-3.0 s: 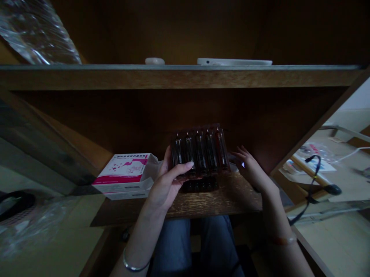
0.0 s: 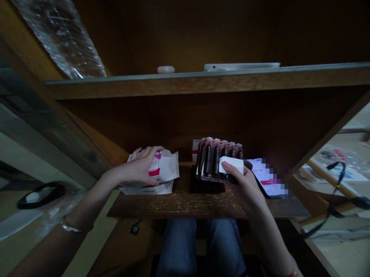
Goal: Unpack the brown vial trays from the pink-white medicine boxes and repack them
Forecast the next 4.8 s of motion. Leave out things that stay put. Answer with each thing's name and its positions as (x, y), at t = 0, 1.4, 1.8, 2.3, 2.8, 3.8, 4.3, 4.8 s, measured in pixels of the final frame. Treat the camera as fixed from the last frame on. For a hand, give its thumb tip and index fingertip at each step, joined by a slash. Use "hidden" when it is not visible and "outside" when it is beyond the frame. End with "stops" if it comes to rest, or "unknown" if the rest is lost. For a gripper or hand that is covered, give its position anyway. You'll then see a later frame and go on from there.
brown vial tray: (219, 160) (220, 160) (223, 154) (218, 154) hidden hidden hidden hidden
pink-white medicine box: (145, 169) (183, 164) (186, 166) (187, 164) (188, 165) (193, 170) stops
folded white paper leaflet: (232, 165) (229, 165) (227, 167) (220, 167) (219, 169) (221, 171) hidden hidden
left hand: (159, 178)/(165, 152) (208, 177)/(210, 141) (211, 177)/(216, 144) (211, 176)/(215, 143) (211, 178)/(217, 151) (214, 183)/(220, 149) (212, 180)/(221, 149) (219, 183)/(217, 157)
right hand: (223, 163)/(223, 159) (220, 163)/(227, 150) (218, 167)/(231, 154) (219, 170)/(224, 153) (225, 175)/(215, 168) (220, 177)/(216, 162) (222, 179)/(215, 166) (226, 178)/(241, 152)

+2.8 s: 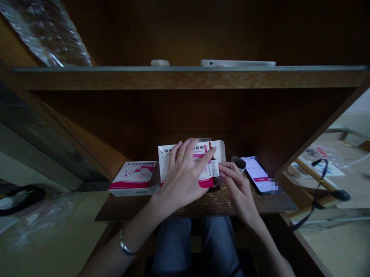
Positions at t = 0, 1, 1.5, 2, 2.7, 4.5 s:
pink-white medicine box: (186, 165) (192, 170) (191, 170) (194, 170) (195, 171) (201, 140)
left hand: (207, 177)/(213, 150) (210, 182)/(217, 148) (208, 180)/(217, 148) (215, 182)/(213, 156) (213, 183)/(217, 147) (192, 138)/(195, 138)
right hand: (221, 174)/(211, 167) (216, 176)/(212, 162) (218, 179)/(211, 165) (222, 177)/(237, 151) (219, 181)/(220, 158) (212, 137)/(210, 131)

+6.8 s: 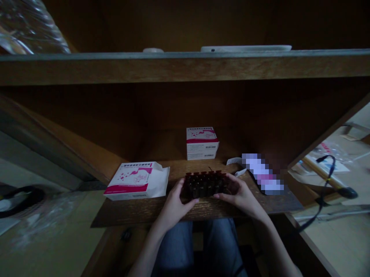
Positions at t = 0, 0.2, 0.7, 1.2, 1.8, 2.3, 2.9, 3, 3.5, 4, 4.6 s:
brown vial tray: (205, 185) (206, 185) (208, 157) (209, 151) (214, 152) (199, 143) (219, 169) (217, 165) (214, 147) (200, 146) (203, 162)
left hand: (197, 198)/(190, 176) (198, 198)/(193, 179) (200, 166)/(198, 157) (197, 168)/(190, 142) (197, 184)/(195, 144) (195, 155)/(191, 148) (207, 168)/(216, 159) (203, 157)/(206, 137) (212, 157)/(209, 153) (198, 155)/(192, 156) (203, 168)/(193, 166)
right hand: (214, 196)/(216, 176) (214, 197)/(216, 177) (218, 158)/(214, 154) (218, 166)/(220, 146) (225, 165)/(231, 148) (228, 154)/(234, 133) (246, 142)/(218, 146) (241, 147)/(223, 146) (224, 157)/(230, 133) (248, 165)/(239, 155) (235, 163)/(230, 161)

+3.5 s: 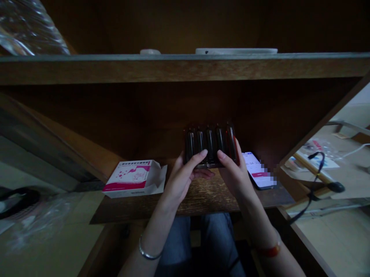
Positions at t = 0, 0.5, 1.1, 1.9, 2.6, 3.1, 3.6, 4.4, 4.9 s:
brown vial tray: (210, 145) (196, 144) (199, 159) (197, 162) (209, 152) (208, 152) (202, 159) (211, 159) (213, 162)
pink-white medicine box: (129, 177) (129, 177) (129, 177) (129, 177) (129, 177) (129, 180) (156, 170) (161, 166) (167, 167)
folded white paper leaflet: (231, 161) (231, 161) (228, 164) (210, 165) (224, 155) (222, 156) (213, 167) (222, 168) (220, 169)
left hand: (207, 153)/(204, 151) (193, 152)/(188, 153) (198, 165)/(189, 163) (200, 169)/(190, 166) (165, 190)/(158, 152) (152, 193)/(154, 158) (184, 181)/(179, 150) (191, 174)/(186, 141) (197, 175)/(195, 144)
right hand: (218, 153)/(224, 131) (243, 163)/(234, 152) (229, 160)/(224, 157) (202, 166)/(203, 162) (214, 155)/(212, 151) (212, 156)/(211, 152) (197, 168)/(210, 156) (208, 167)/(219, 155) (205, 169)/(218, 152)

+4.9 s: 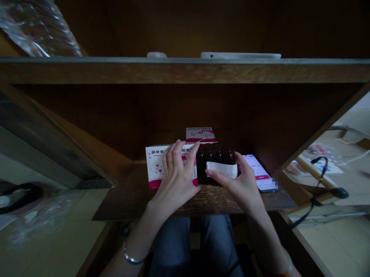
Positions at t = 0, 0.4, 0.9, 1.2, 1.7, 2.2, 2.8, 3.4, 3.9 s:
brown vial tray: (215, 162) (215, 164) (216, 160) (216, 156) (215, 154) hidden hidden hidden hidden
pink-white medicine box: (171, 165) (173, 165) (178, 169) (181, 169) (181, 168) (186, 163) (192, 172) (196, 173) (200, 168)
folded white paper leaflet: (222, 170) (221, 171) (219, 167) (218, 167) (215, 165) (204, 162) hidden hidden hidden
left hand: (198, 175)/(198, 145) (198, 178)/(199, 146) (204, 183)/(207, 148) (203, 180)/(210, 146) (206, 179)/(209, 143) (208, 176)/(204, 141) (213, 186)/(206, 146) (219, 198)/(206, 155) (198, 187)/(182, 162)
right hand: (207, 169)/(220, 153) (208, 171)/(221, 152) (207, 169)/(216, 155) (208, 169)/(219, 145) (214, 166)/(221, 164) (216, 181)/(213, 160) (213, 177)/(214, 154) (206, 180)/(215, 154) (211, 168)/(220, 147)

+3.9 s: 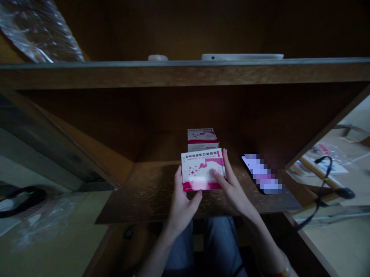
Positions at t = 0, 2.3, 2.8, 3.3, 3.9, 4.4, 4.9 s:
pink-white medicine box: (203, 169) (204, 129) (204, 129) (204, 129) (204, 129) (204, 128) (206, 122)

